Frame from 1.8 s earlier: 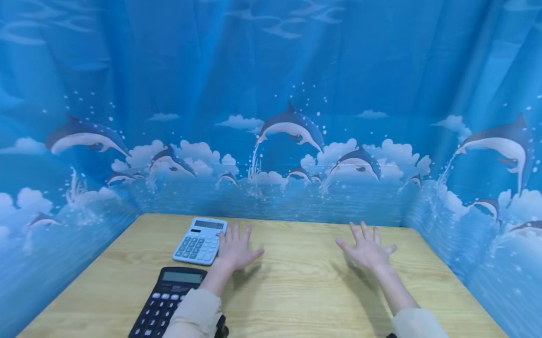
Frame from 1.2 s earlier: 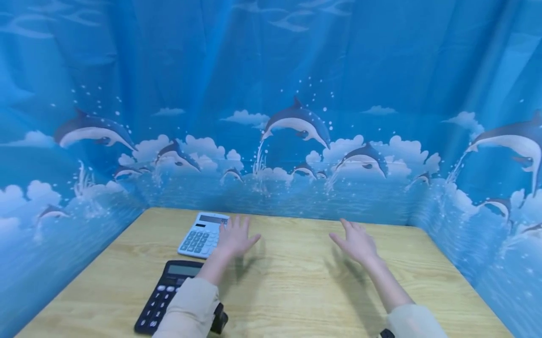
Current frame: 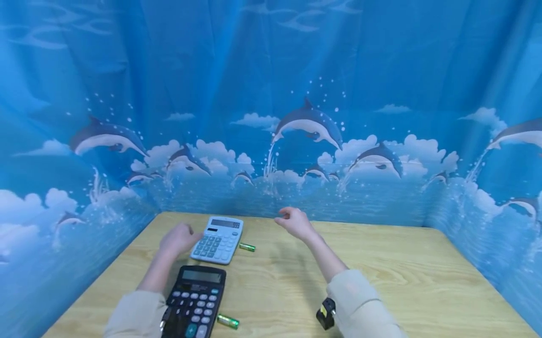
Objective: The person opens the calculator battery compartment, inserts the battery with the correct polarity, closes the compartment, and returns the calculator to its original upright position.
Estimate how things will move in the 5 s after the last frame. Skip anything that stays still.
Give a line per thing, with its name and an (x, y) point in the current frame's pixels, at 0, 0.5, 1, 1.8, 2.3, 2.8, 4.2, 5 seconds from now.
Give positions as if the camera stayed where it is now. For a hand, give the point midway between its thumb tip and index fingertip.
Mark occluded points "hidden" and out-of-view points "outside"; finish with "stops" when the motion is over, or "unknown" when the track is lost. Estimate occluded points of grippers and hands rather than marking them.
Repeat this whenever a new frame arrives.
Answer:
light blue calculator: (218, 239) (218, 239) (218, 239) (218, 239) (220, 239) (220, 240) (227, 223) (246, 217)
left hand: (194, 239) (184, 246) (187, 255) (191, 258) (190, 259) (191, 258) (195, 238) (215, 226)
right hand: (276, 216) (255, 216) (247, 221) (242, 222) (242, 222) (237, 226) (246, 210) (268, 207)

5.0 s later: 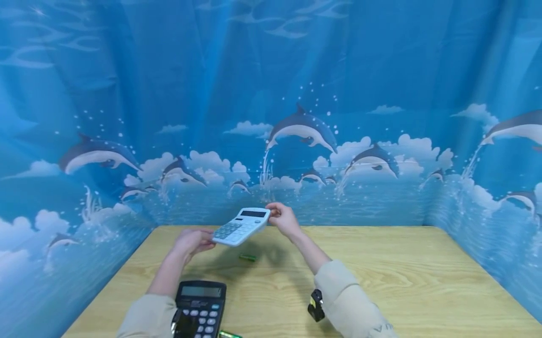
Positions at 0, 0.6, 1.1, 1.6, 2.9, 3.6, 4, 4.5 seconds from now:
light blue calculator: (242, 226) (261, 232) (284, 232) (300, 234) (310, 240) (311, 256) (311, 265) (307, 272)
light blue battery cover: hidden hidden hidden hidden (321, 242) (321, 256) (319, 263) (315, 269)
left hand: (212, 236) (231, 235) (253, 235) (270, 236) (283, 249) (287, 263) (285, 273) (281, 278)
right hand: (266, 214) (282, 218) (305, 221) (322, 236) (334, 244) (334, 255) (331, 263) (328, 269)

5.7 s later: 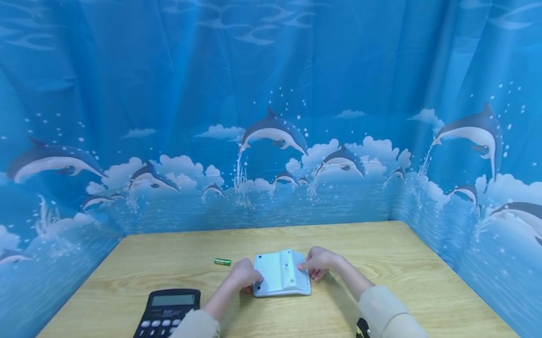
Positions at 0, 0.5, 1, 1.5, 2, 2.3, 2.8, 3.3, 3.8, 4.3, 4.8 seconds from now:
left hand: (256, 280) (263, 282) (268, 288) (266, 290) stops
right hand: (302, 269) (300, 268) (292, 268) (289, 269) (290, 269) (290, 269) (289, 268) (288, 269) (288, 268) (293, 265) (298, 264)

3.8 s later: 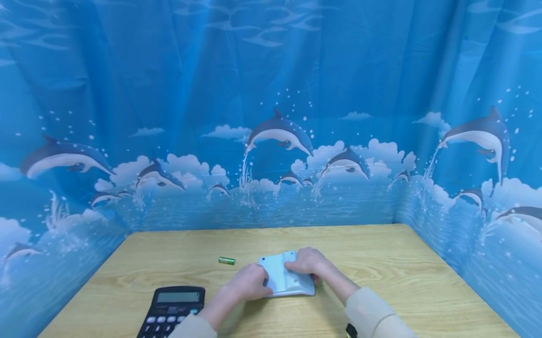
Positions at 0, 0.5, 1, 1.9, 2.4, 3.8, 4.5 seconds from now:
light blue battery cover: (291, 271) (296, 268) (300, 268) hidden hidden (342, 264) (342, 264)
right hand: (292, 268) (297, 265) (303, 265) (335, 262) (339, 263) (307, 280) (306, 291)

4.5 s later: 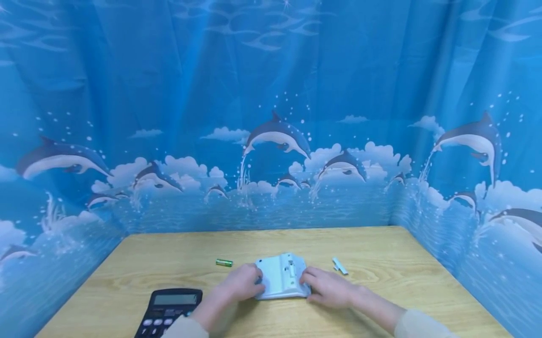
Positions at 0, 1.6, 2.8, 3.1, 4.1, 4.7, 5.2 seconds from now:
green battery: (224, 263) (232, 268) (272, 257) (277, 258) (281, 262) (284, 262) (287, 262)
left hand: (261, 284) (225, 272) (269, 256) (277, 255) (281, 256) (285, 256) (287, 257)

